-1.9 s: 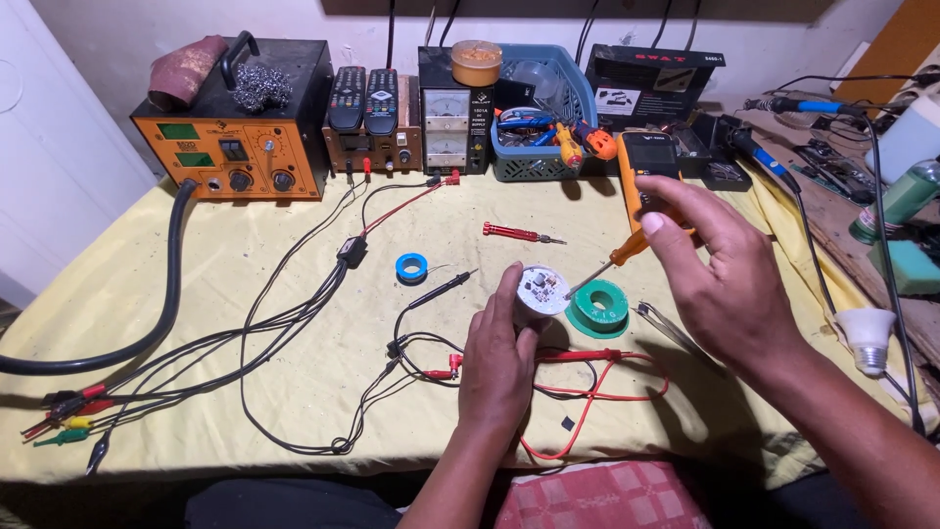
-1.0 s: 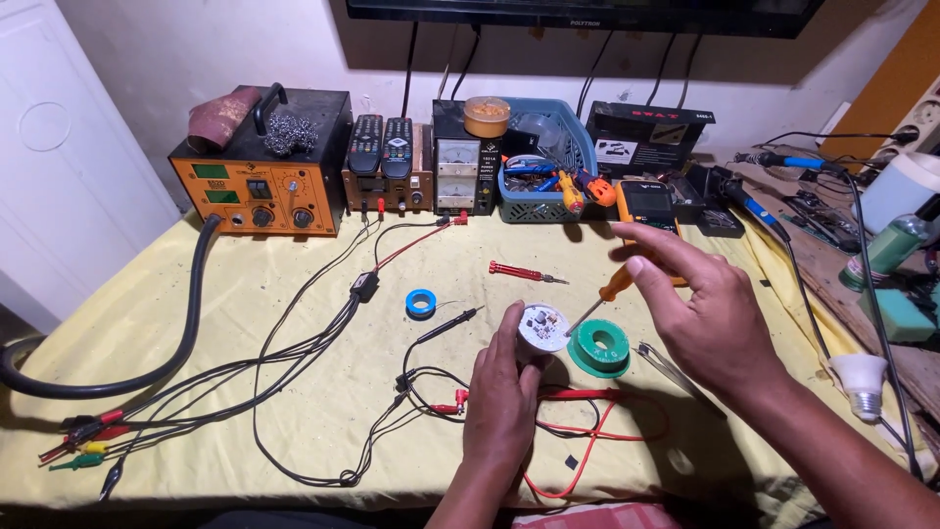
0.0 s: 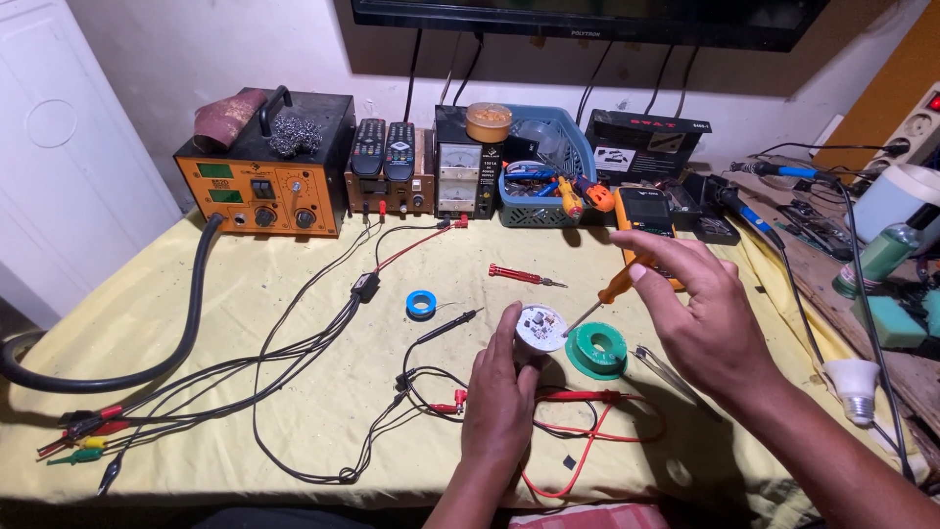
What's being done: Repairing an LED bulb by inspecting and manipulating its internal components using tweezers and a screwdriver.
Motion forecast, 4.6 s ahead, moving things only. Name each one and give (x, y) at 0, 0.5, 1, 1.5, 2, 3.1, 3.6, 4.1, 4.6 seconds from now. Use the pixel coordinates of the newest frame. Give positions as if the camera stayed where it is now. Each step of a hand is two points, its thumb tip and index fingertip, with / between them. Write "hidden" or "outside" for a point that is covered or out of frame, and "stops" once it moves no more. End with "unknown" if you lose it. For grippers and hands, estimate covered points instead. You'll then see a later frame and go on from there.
orange-handled screwdriver: (613, 289) (609, 290) (607, 290) (607, 290) (604, 290) (603, 292) (604, 292) (582, 263) (573, 267)
right hand: (638, 269)/(610, 242) (628, 267)/(607, 241) (622, 266)/(605, 241) (618, 269)/(607, 240) (612, 272)/(605, 253) (618, 280)/(608, 251) (618, 280)/(612, 251) (598, 244)/(591, 214) (590, 250)/(583, 222)

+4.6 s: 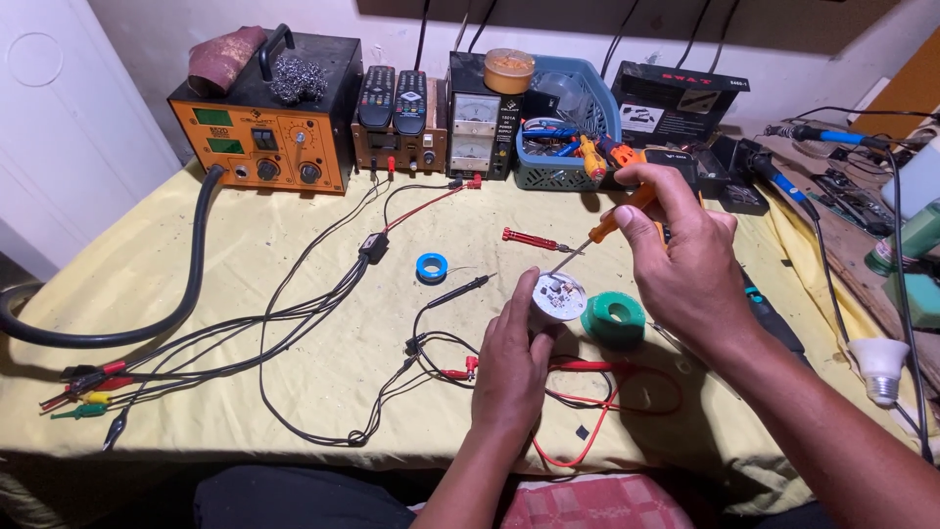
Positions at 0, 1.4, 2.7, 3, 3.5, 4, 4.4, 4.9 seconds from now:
orange-handled screwdriver: (604, 229) (725, 206) hidden hidden (640, 296) (623, 320) (621, 322) (617, 314)
left hand: (539, 341)/(535, 271) (544, 340)/(536, 270) (548, 339)/(537, 268) (549, 342)/(542, 274) (556, 337)/(547, 273) (552, 341)/(553, 278) (557, 342)/(558, 281) (552, 345)/(562, 284)
right hand: (624, 211)/(617, 180) (764, 153)/(728, 130) (627, 277)/(624, 277) (631, 265)/(629, 272) (588, 302)/(579, 294) (575, 328)/(567, 323) stops

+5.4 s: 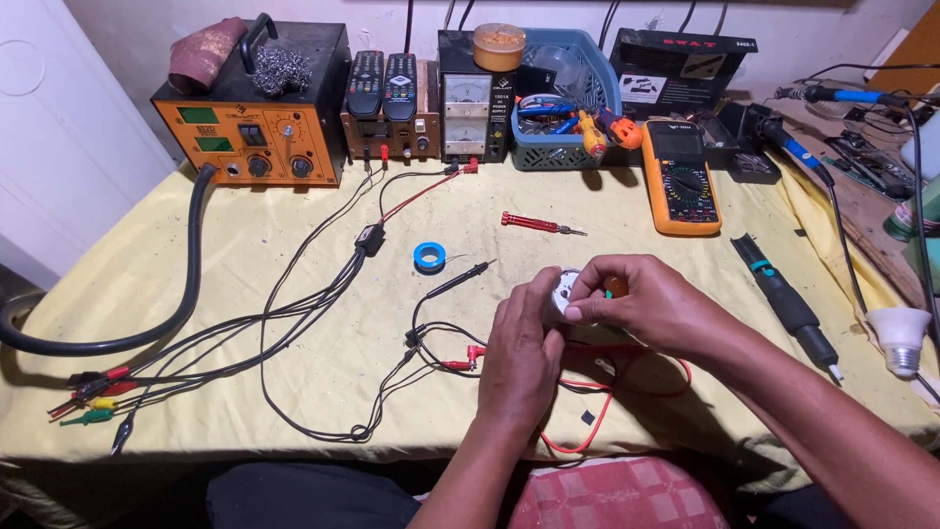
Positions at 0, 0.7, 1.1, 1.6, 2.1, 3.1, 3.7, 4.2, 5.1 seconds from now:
orange-handled screwdriver: (617, 289) (647, 341) (647, 344) (650, 345) (672, 294) (637, 254) stops
left hand: (546, 333)/(555, 268) (553, 323)/(542, 264) (557, 327)/(542, 260) (558, 325)/(542, 251) (557, 327)/(544, 253) (566, 326)/(556, 278) stops
right hand: (565, 319)/(570, 309) (551, 304)/(585, 294) (556, 301)/(586, 295) (555, 300)/(586, 295) (646, 270)/(633, 249) (672, 207)/(665, 218) (661, 209)/(656, 220) (655, 208)/(652, 219) (664, 199)/(661, 215)

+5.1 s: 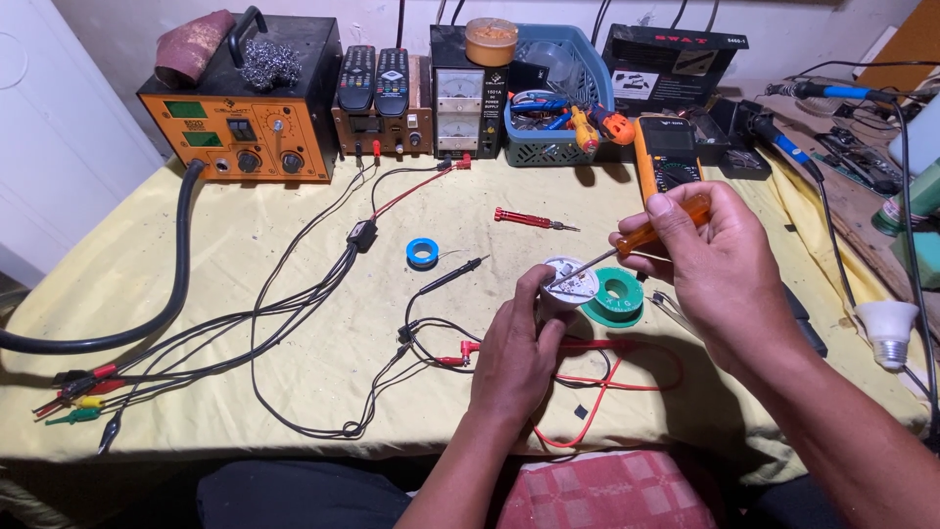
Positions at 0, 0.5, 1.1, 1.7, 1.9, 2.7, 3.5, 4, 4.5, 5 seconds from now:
opened white LED bulb with exposed circuit board: (567, 287) (566, 285) (565, 286) (565, 286) (565, 285) (568, 286) (566, 288) (566, 286) (569, 291) (543, 282)
orange-handled screwdriver: (627, 244) (609, 228) (605, 225) (567, 217) (568, 215) (577, 221) (577, 219) (575, 216) (596, 237) (682, 250)
left hand: (561, 319)/(552, 274) (558, 320)/(550, 270) (558, 320)/(550, 272) (551, 326)/(544, 270) (551, 323)/(545, 271) (551, 326)/(551, 272) (558, 323)/(552, 275) (552, 327)/(544, 254) (551, 330)/(548, 262) (534, 319)/(525, 258)
right hand: (658, 193)/(655, 209) (621, 183)/(620, 189) (614, 175)/(612, 183) (552, 187)/(534, 143) (565, 189)/(543, 140) (560, 184)/(556, 155) (581, 174)/(557, 155) (582, 194)/(559, 154) (596, 217)/(593, 204) (723, 260)/(717, 249)

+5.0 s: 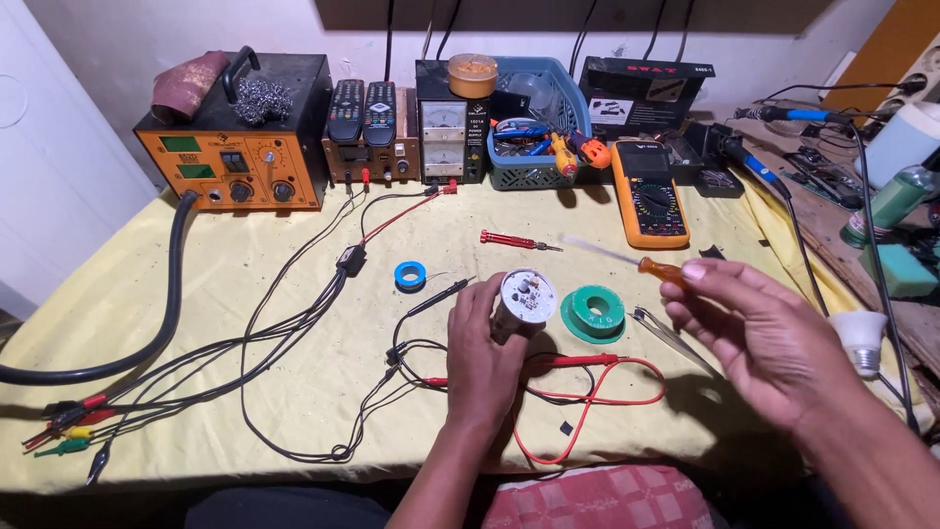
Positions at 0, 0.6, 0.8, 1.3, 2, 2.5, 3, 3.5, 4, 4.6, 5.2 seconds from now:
opened white LED bulb with exposed circuit board: (524, 301) (536, 297) (539, 291) (499, 292) (481, 313) stops
orange-handled screwdriver: (652, 267) (598, 299) (592, 294) (568, 352) (540, 370) (538, 368) (536, 365) (534, 361) (539, 362) (541, 365) (547, 373)
left hand: (516, 337)/(507, 278) (528, 329)/(530, 265) (509, 314)/(517, 261) (480, 284)/(507, 274) (456, 289)/(484, 292) (456, 290)/(487, 293) (459, 290)/(482, 293) stops
right hand: (690, 277)/(684, 266) (582, 314)/(564, 301) (576, 310)/(557, 288) (570, 356)/(553, 337) (543, 378)/(527, 360) (540, 377)/(525, 357) (539, 375)/(528, 357) (540, 363)/(525, 354) (536, 368)/(546, 373) (538, 371)/(539, 376) (534, 354)/(529, 364)

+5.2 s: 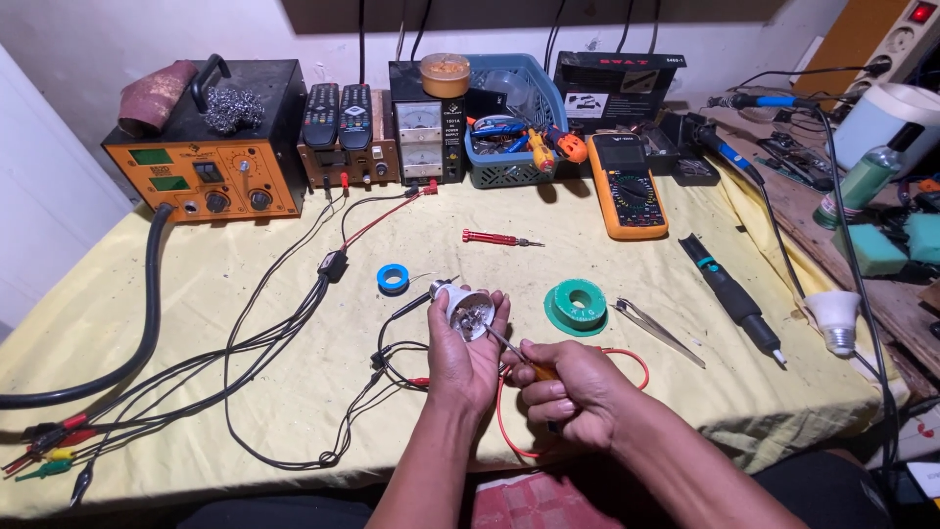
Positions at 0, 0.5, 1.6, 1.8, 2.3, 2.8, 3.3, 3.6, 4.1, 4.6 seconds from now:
orange-handled screwdriver: (535, 366) (521, 354) (526, 363) (520, 357) (516, 359) (520, 355) (513, 356) (520, 356) (525, 365) (512, 351)
right hand: (522, 348)/(516, 357) (520, 360)/(531, 370) (519, 349)/(503, 356) (516, 369)/(522, 361) (511, 351)/(510, 364) (520, 362)/(530, 368) (505, 366)/(516, 365) (522, 371)/(502, 343) (514, 356)/(510, 346) (515, 366)/(515, 364)

